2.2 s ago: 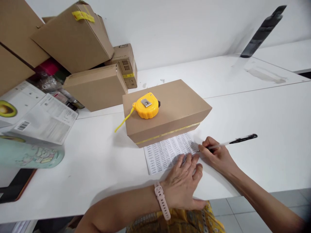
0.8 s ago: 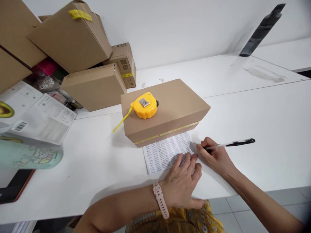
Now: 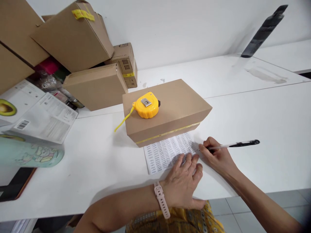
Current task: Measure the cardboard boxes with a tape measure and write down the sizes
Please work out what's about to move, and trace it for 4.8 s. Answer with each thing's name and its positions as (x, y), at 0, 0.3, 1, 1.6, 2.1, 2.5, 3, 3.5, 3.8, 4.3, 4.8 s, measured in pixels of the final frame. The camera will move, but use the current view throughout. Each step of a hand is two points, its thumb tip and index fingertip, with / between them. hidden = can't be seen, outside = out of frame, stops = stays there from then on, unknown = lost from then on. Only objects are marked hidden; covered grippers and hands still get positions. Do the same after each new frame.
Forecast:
yellow tape measure: (147, 106) (147, 106) (147, 106) (147, 105) (143, 114) (165, 153) (118, 125) (109, 115) (110, 115) (111, 115) (113, 119)
black and clear pen: (228, 146) (228, 145) (228, 154) (208, 151) stops
left hand: (208, 204)/(200, 165) (209, 204)/(200, 165) (209, 205)/(200, 165) (159, 118)/(150, 101) (163, 128)/(146, 110) (181, 183)/(172, 156) (100, 131)/(115, 128) (97, 110)/(108, 116) (95, 109)/(109, 114) (97, 109)/(109, 116) (99, 126)/(113, 117)
right hand: (198, 145)/(206, 151) (198, 145)/(206, 152) (208, 139)/(207, 137) (215, 139)/(208, 128) (220, 137)/(215, 129) (219, 147)/(198, 169) (236, 73)/(237, 89) (196, 89)/(197, 97) (194, 91)/(188, 100) (193, 91)/(187, 101) (202, 78)/(206, 91)

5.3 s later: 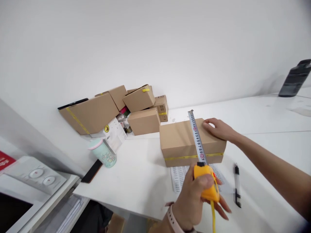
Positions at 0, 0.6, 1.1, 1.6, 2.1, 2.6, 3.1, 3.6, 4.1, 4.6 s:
yellow tape measure: (207, 181) (206, 168) (206, 168) (209, 170) (209, 167) (209, 167) (201, 172) (160, 163) (174, 158) (198, 172)
cardboard box with yellow tape stripe: (191, 142) (191, 142) (191, 142) (191, 142) (191, 142) (191, 142) (191, 142) (190, 142) (189, 129) (188, 127)
left hand: (212, 181)/(212, 176) (209, 156)/(208, 160) (206, 155)/(207, 161) (210, 157)/(211, 162) (209, 154)/(211, 160) (206, 155)/(212, 161) (202, 164)/(204, 163) (162, 157)/(162, 157) (180, 153)/(176, 147) (206, 170)/(199, 164)
right hand: (202, 121)/(203, 124) (203, 125)/(201, 125) (203, 126)/(200, 126) (202, 126)/(199, 125) (186, 121)/(182, 120) (183, 122)/(182, 123) (188, 116)/(184, 113) (220, 135)/(214, 130) (204, 111)/(203, 116) (202, 111)/(194, 109)

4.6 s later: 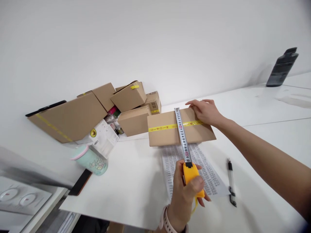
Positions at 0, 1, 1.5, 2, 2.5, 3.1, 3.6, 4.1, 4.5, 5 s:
yellow tape measure: (193, 179) (195, 178) (196, 178) (197, 181) (196, 182) (170, 216) outside (189, 210) (180, 188) (167, 138)
cardboard box with yellow tape stripe: (181, 127) (181, 127) (181, 127) (181, 128) (181, 128) (181, 139) (181, 145) stops
left hand: (202, 178)/(194, 168) (205, 178)/(195, 167) (204, 179)/(195, 167) (205, 181)/(195, 168) (203, 183)/(194, 168) (170, 229)/(176, 192) outside unknown
right hand: (195, 108)/(186, 106) (191, 111)/(177, 110) (191, 111)/(177, 110) (191, 112)/(177, 111) (192, 112)/(178, 111) (197, 125)/(185, 119) (238, 147)/(229, 130) (225, 182)/(217, 171) (215, 182)/(208, 181) (234, 178)/(226, 172)

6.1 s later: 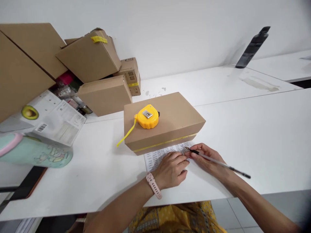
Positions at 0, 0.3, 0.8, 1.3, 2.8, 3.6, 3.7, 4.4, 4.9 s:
black and clear pen: (217, 162) (217, 143) (213, 150) (213, 150) (214, 148) (215, 148) (214, 148) (214, 147) (216, 146)
right hand: (192, 152)/(191, 150) (196, 148)/(198, 153) (192, 151)/(198, 157) (192, 152)/(198, 157) (193, 151)/(199, 157) (194, 150)/(200, 156) stops

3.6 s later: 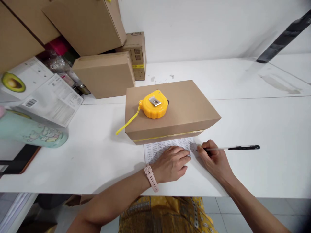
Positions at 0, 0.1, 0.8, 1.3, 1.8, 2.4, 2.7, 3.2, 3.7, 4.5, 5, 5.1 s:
black and clear pen: (227, 149) (226, 149) (227, 147) (229, 147) (228, 148) (227, 147) (227, 147) (228, 147) (226, 147) (226, 147) (234, 148) (233, 154)
right hand: (198, 146)/(203, 153) (197, 147)/(203, 153) (197, 146)/(204, 153) (199, 145)/(204, 152) (199, 146)/(204, 153) (199, 147)/(204, 153) (198, 146)/(203, 153) (199, 146)/(204, 153) (199, 145)/(204, 152) (199, 145)/(204, 152) (202, 143)/(206, 150) (205, 142)/(204, 143)

